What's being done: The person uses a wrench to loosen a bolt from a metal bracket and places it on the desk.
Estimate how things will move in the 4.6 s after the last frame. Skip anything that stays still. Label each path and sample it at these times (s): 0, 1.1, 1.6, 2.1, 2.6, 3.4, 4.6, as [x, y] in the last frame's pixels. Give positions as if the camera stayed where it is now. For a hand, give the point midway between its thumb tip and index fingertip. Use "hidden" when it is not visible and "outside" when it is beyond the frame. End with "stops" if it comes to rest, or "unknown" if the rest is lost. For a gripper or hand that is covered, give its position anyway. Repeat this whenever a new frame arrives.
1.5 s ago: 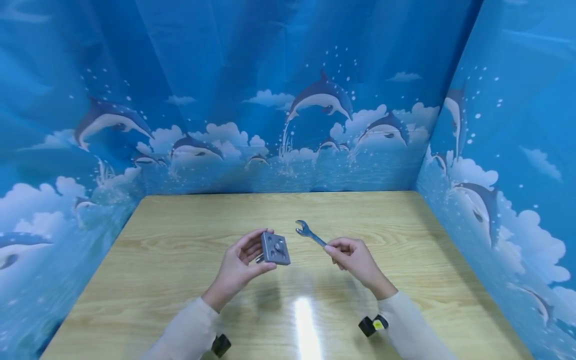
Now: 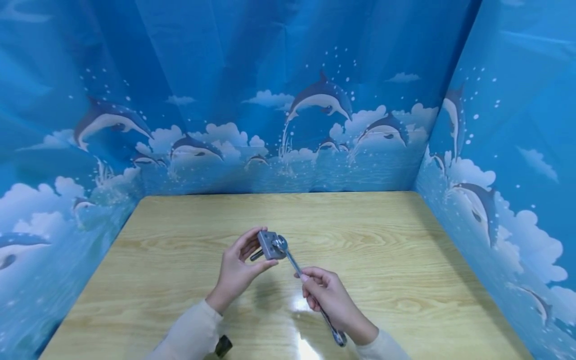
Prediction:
gray metal bracket: [270, 246] [271, 246] [272, 252] [275, 261] [279, 267] [276, 256] [269, 249]
silver combination wrench: [304, 281] [301, 286] [306, 279] [304, 261] [306, 258] [315, 253] [300, 286]
hex-head metal bolt: [275, 246] [276, 246] [278, 252] [282, 257] [284, 261] [278, 255] [275, 247]
left hand: [268, 245] [270, 246] [269, 250] [272, 257] [275, 260] [271, 253] [269, 249]
right hand: [297, 278] [291, 280] [297, 275] [305, 264] [309, 260] [314, 257] [289, 278]

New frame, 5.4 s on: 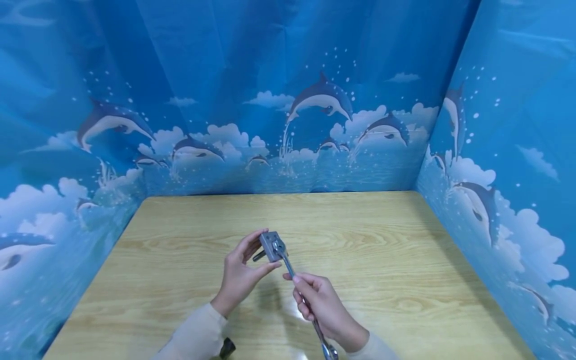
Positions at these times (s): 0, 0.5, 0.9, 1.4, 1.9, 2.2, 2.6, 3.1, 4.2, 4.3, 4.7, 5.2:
gray metal bracket: [271, 247] [274, 250] [272, 246] [271, 247] [270, 246] [274, 251] [278, 258] [277, 256] [273, 254] [273, 254] [275, 252] [276, 251]
silver combination wrench: [299, 288] [311, 281] [304, 286] [300, 288] [305, 278] [307, 265] [302, 259] [309, 257] [347, 271] [348, 271] [348, 272] [334, 242]
right hand: [286, 278] [296, 270] [292, 276] [288, 277] [293, 271] [300, 264] [305, 260] [312, 261] [342, 261] [343, 262] [346, 263] [338, 244]

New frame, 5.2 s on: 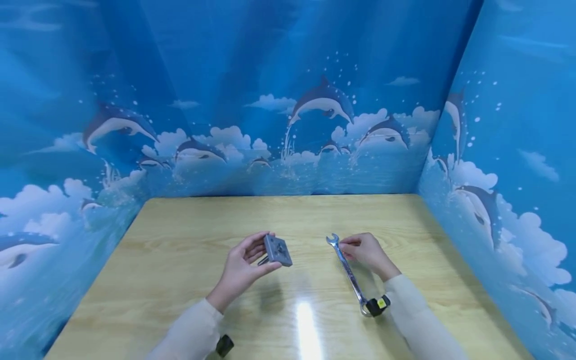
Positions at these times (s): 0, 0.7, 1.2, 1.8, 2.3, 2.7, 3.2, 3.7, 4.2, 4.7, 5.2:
hex-head metal bolt: [281, 249] [288, 249] [288, 248] [287, 251] [289, 254] stops
left hand: [273, 248] [283, 248] [283, 247] [283, 250] [284, 253] stops
right hand: [339, 245] [287, 248] [287, 246] [286, 250] [289, 253] stops

